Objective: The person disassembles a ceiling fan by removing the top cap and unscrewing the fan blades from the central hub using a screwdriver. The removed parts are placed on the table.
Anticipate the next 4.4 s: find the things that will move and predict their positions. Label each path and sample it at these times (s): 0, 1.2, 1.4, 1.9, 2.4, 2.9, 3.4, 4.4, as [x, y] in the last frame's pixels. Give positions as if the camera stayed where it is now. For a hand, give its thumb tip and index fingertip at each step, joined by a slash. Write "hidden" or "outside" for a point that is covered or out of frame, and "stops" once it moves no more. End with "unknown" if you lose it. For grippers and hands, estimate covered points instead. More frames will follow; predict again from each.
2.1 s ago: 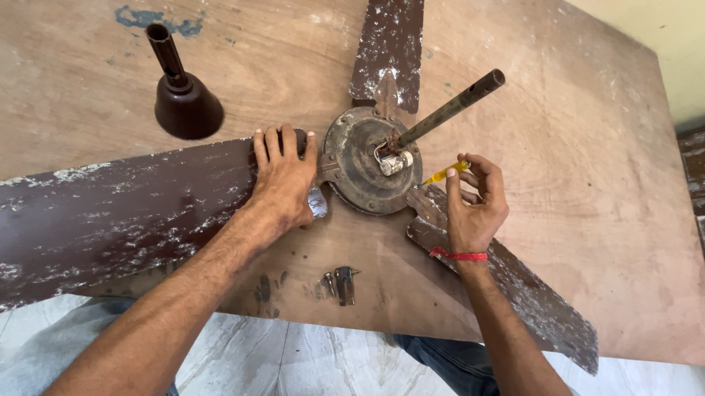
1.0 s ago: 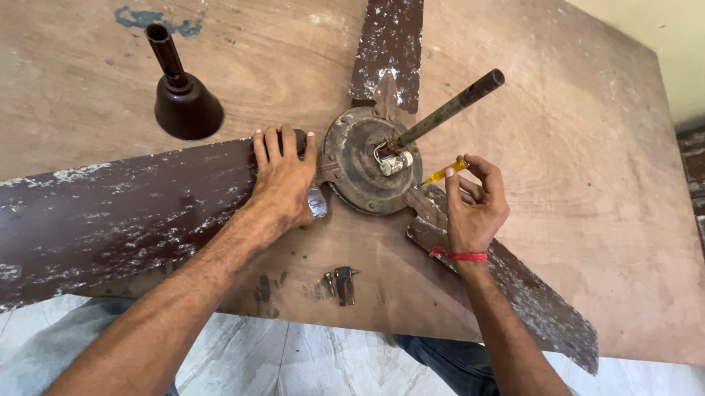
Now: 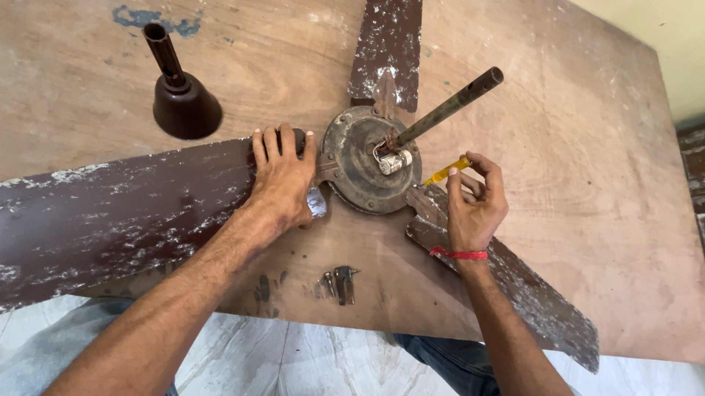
yellow screwdriver: [444, 173] [444, 187] [435, 206] [407, 231] [375, 261] hidden hidden hidden
brown fan blade with chipped paint: [509, 278] [509, 278] [509, 278] [515, 278] [506, 266] [533, 266] [540, 261] [535, 260]
left hand: [302, 226]/[308, 134] [304, 225]/[308, 135] [304, 225]/[309, 134] [303, 220]/[305, 136] [297, 225]/[300, 137] [307, 233]/[296, 142] stops
right hand: [454, 171]/[469, 155] [456, 178]/[460, 164] [443, 188]/[438, 173] [454, 186]/[440, 185] [361, 259]/[358, 240] [399, 239]/[413, 215] [414, 230]/[423, 208] [385, 252]/[384, 232]

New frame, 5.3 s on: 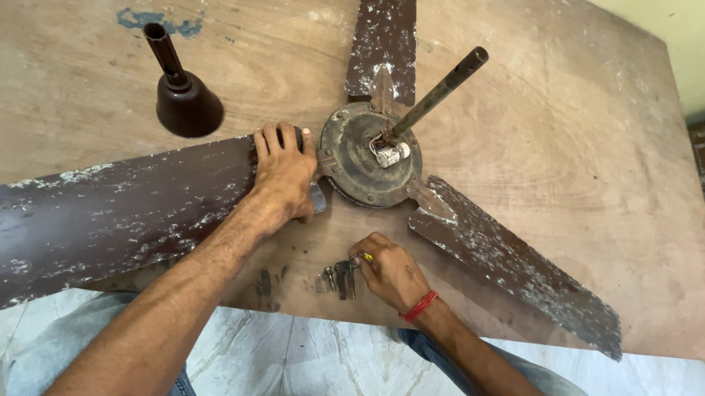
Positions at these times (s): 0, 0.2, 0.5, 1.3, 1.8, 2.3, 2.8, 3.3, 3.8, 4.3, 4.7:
yellow screwdriver: [367, 256] [366, 258] [367, 257] [378, 242] [433, 196] [440, 180] [436, 179] [436, 179] [432, 180] stops
right hand: [357, 260]/[353, 256] [358, 259]/[352, 254] [358, 258]/[352, 252] [378, 251]/[363, 234] [439, 191]/[443, 171] [441, 179]/[460, 157] [434, 179]/[452, 161] [433, 180]/[450, 161] [430, 180]/[446, 161] [432, 180]/[439, 162] [429, 183]/[431, 160]

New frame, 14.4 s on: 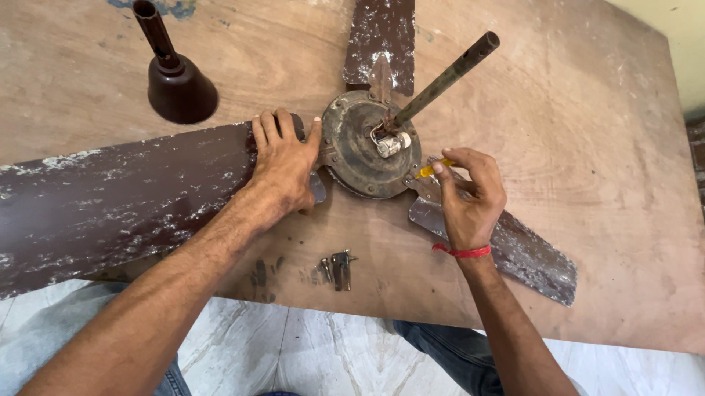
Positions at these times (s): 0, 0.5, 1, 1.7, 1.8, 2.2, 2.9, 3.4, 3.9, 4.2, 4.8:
yellow screwdriver: [431, 168] [431, 168] [434, 168] [432, 169] [434, 167] [435, 167] [432, 171] [449, 173] [432, 192] [426, 193] [426, 191]
right hand: [440, 165]/[447, 153] [443, 164]/[449, 150] [447, 163]/[450, 147] [443, 163]/[449, 151] [446, 163]/[450, 148] [447, 165]/[452, 147] [439, 167]/[449, 153] [472, 165]/[471, 147] [411, 189]/[415, 171] [405, 189]/[410, 178] [410, 184]/[412, 176]

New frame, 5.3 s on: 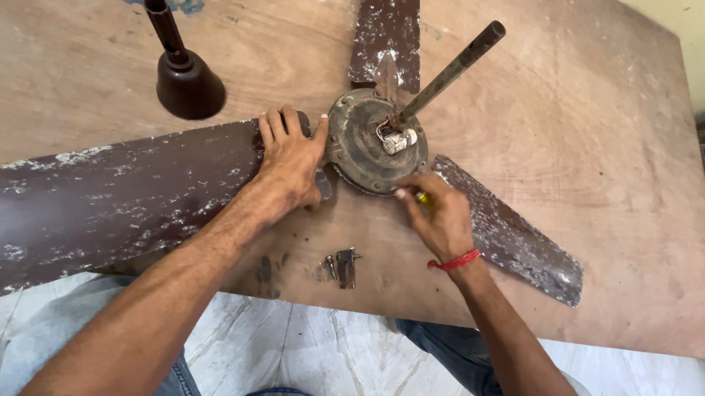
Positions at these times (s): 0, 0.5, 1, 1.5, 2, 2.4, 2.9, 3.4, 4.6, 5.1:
yellow screwdriver: [422, 198] [377, 244] [421, 204] [453, 201] [435, 205] [433, 208] [431, 206] [423, 196] [362, 138] [342, 124]
brown fan blade with chipped paint: [503, 232] [503, 232] [503, 232] [531, 249] stops
small metal screw: [397, 189] [354, 251] stops
left hand: [309, 205]/[322, 115] [307, 208]/[320, 116] [307, 210]/[318, 116] [305, 208]/[316, 116] [300, 212]/[311, 121] [305, 211]/[311, 121] [320, 204]/[312, 132] [314, 203]/[313, 129] [305, 196]/[311, 129] [302, 187]/[311, 133]
right hand: [399, 194]/[400, 185] [362, 255]/[360, 247] [399, 210]/[418, 189] [439, 202]/[455, 185] [415, 193]/[426, 166] [411, 195]/[425, 177] [410, 192]/[420, 184] [407, 189]/[417, 180] [361, 136]/[370, 99] [337, 126]/[347, 84]

